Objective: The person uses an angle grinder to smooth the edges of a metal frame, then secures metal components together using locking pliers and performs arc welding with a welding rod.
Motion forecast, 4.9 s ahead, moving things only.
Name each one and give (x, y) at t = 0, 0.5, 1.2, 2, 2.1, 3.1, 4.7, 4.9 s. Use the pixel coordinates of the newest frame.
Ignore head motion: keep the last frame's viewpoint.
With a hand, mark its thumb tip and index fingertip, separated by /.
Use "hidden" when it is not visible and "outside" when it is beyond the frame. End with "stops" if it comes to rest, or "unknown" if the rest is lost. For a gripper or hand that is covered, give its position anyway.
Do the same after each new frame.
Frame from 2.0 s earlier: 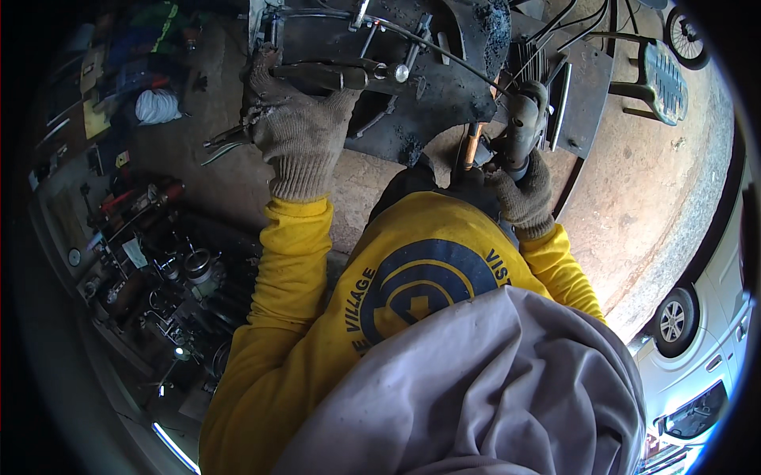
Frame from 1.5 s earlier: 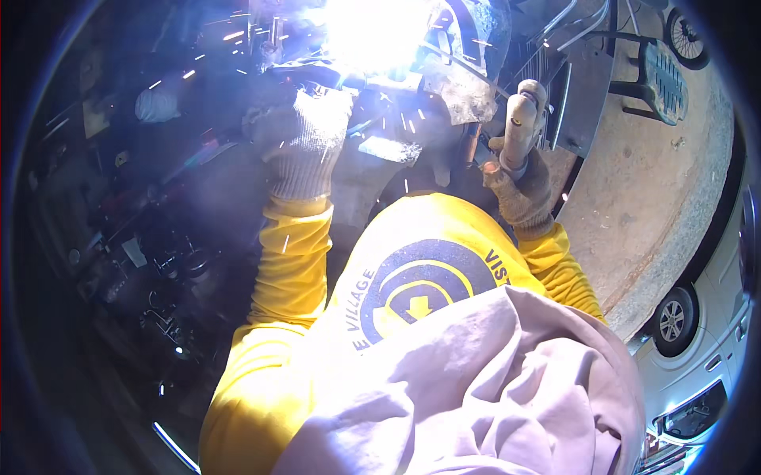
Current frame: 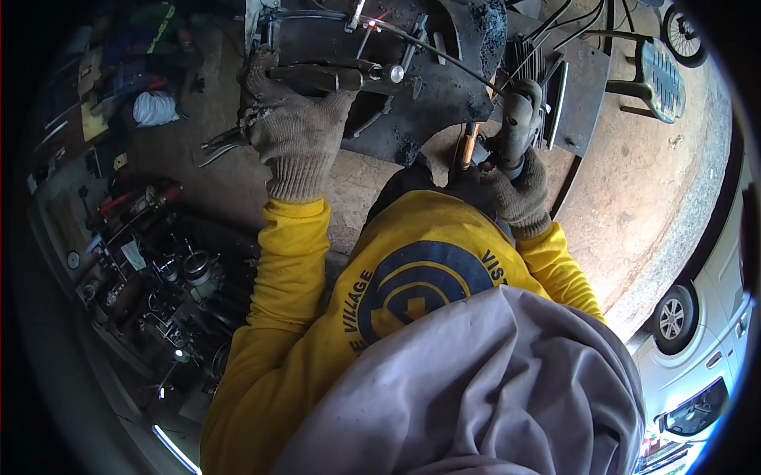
welding electrode holder with rod: (517, 123) (516, 123) (593, 144) hidden hidden hidden hidden hidden
left hand: (362, 88)/(275, 58) (327, 86)/(292, 76) (345, 78)/(309, 47) (369, 58)/(270, 42) (367, 57)/(269, 42) (371, 57)/(270, 30) (352, 209)/(358, 198) (348, 202)/(348, 187)
right hand: (480, 170)/(491, 148) (475, 166)/(492, 139) (534, 164)/(552, 137) unknown

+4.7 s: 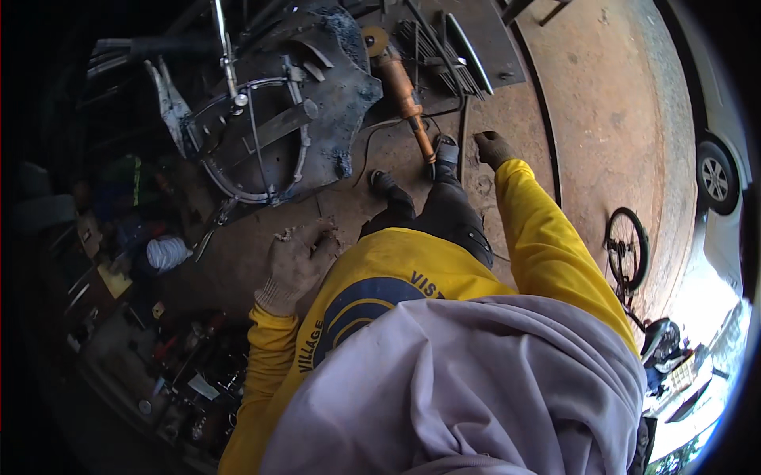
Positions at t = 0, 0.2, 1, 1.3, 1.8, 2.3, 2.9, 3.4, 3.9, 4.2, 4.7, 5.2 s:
left hand: (336, 243)/(335, 230) (337, 242)/(333, 230) (341, 287)/(337, 277) (339, 294)/(335, 284) (348, 285)/(345, 278) (351, 265)/(349, 258) (262, 231)/(265, 228) (347, 272)/(340, 265) (357, 298)/(357, 298) (352, 292)/(353, 290) stops
right hand: (473, 134)/(480, 138) (470, 112)/(475, 116) (470, 101)/(478, 110) (470, 98)/(477, 105) (475, 115)/(478, 123) (486, 130)/(491, 143) (485, 133)/(487, 136) (297, 14)/(300, 4) (276, 58)/(275, 53) (269, 56)/(275, 46) (271, 65)/(274, 54) (270, 58)/(273, 48)

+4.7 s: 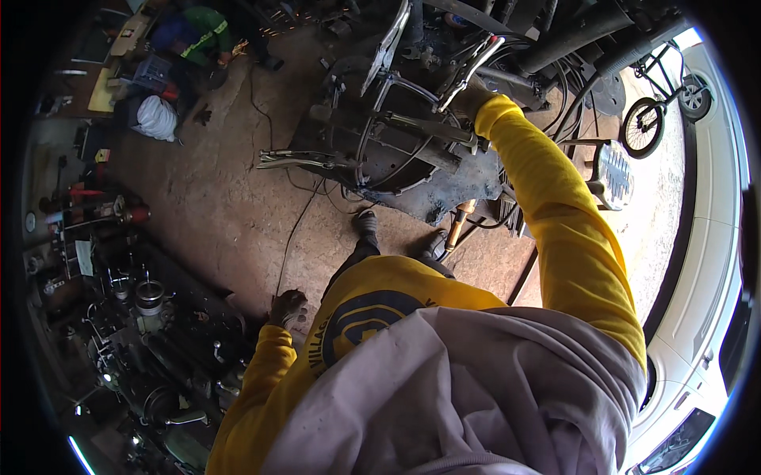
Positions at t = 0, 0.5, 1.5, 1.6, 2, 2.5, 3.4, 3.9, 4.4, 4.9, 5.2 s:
thin curved metal rod: hidden hidden (427, 189) (387, 195) (281, 238) (281, 210) (293, 196) (264, 158) (291, 98) (386, 56) (390, 67)
small white chalk stick: (471, 141) (471, 141) (471, 141) (471, 141) (472, 136) (473, 131) (391, 252) (453, 198) (435, 183) stops
left hand: (305, 299)/(305, 298) (306, 296)/(308, 297) (445, 253)/(452, 246) (405, 253)/(407, 253) (309, 256)/(317, 245) (295, 212)/(306, 203) (294, 182)/(308, 179) (269, 175)/(278, 165) (281, 119)/(288, 107) (363, 65)/(375, 57) (369, 74)/(383, 74)
right hand: (439, 98)/(442, 91) (441, 92)/(444, 86) (461, 269)/(464, 259) (466, 235)/(470, 221) (466, 134)/(475, 128) (472, 136)/(478, 127) (396, 263)/(395, 262) (461, 200)/(470, 199) (447, 196)/(468, 193) (300, 170)/(296, 176) (295, 159)/(287, 165)

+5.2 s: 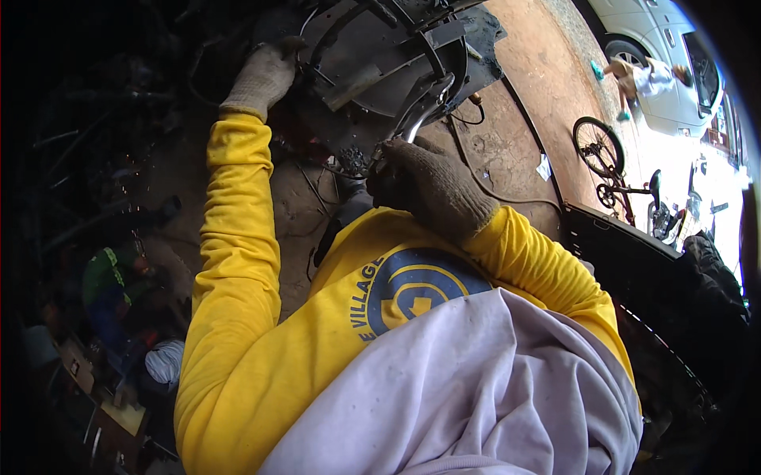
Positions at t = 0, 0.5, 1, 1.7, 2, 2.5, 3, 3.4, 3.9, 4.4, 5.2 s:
silver locking pliers: (416, 116) (418, 112) (419, 119) (410, 138) (412, 137) (506, 137) (524, 103) (528, 95) (546, 132) (534, 162) (526, 90)
left hand: (295, 52)/(300, 44) (290, 69)/(282, 58) (408, 115)/(421, 129) (405, 156)/(418, 156) (416, 159)/(429, 130) (512, 156)/(525, 123) (531, 113)/(526, 89) (524, 114)/(517, 81) (478, 165)/(486, 142) (437, 81)/(472, 68) (409, 127)/(412, 114)
right hand: (389, 142)/(379, 163) (384, 139)/(379, 165) (377, 148)/(371, 157) (436, 171)/(434, 193) (420, 209)/(442, 188) (547, 167)/(544, 134) (543, 114)/(548, 92) (599, 120)/(574, 79) (597, 130)/(587, 111) (574, 163)/(566, 150) (573, 104)/(564, 72)

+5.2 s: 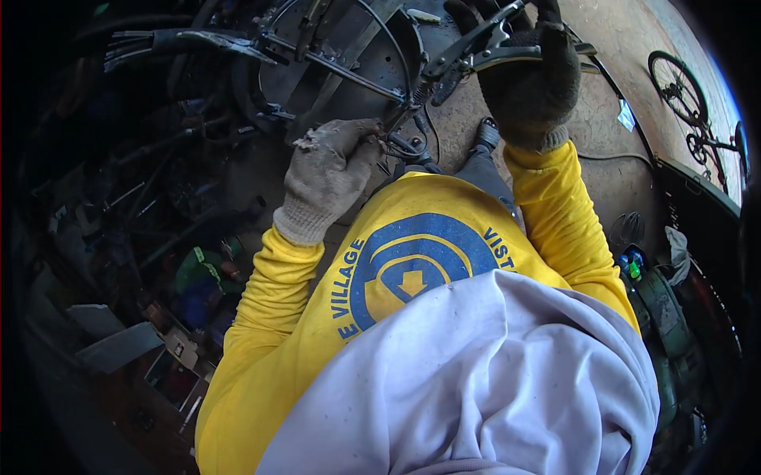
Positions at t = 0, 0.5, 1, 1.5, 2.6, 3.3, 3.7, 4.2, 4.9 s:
silver locking pliers: (485, 50) (431, 32) (408, 34) (411, 23) (431, 31) (425, 31) (429, 29) (421, 37) (401, 50)
left hand: (368, 141)/(369, 126) (364, 133)/(367, 117) (364, 141)/(368, 125) (357, 112)/(360, 92) (392, 41)/outside (432, 61)/(417, 32) (435, 60)/(417, 26) (375, 59)/(383, 31) (344, 89)/(369, 64)
right hand: (573, 45)/outside (453, 2)/outside (430, 1)/outside outside (454, 19)/outside outside outside outside (440, 1)/outside

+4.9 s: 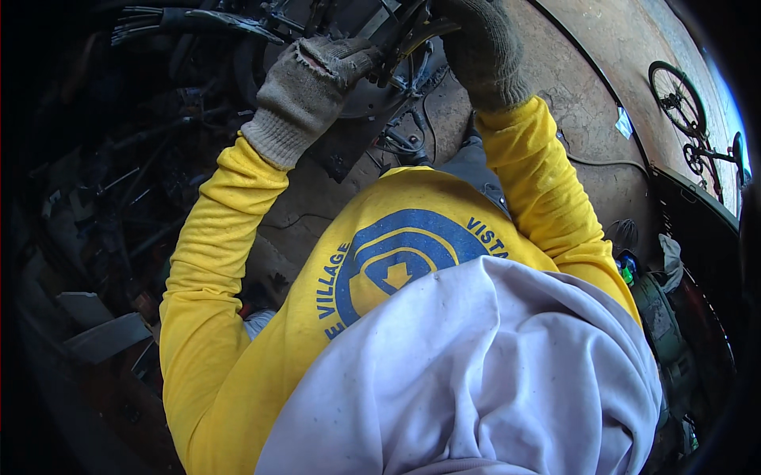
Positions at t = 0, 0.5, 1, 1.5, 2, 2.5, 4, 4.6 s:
silver locking pliers: (410, 36) (415, 32) (420, 29) (419, 28) (418, 32) (418, 33) (404, 83) (406, 107)
left hand: (348, 73)/(376, 50) (348, 74)/(376, 51) (377, 52)/(391, 22) (350, 47)/(360, 24) (340, 43)/(350, 18) (345, 73)/(372, 46) (358, 74)/(376, 53) (417, 196)/(436, 153)
right hand: outside outside outside outside outside outside (377, 118)/(444, 9) (366, 249)/(358, 209)

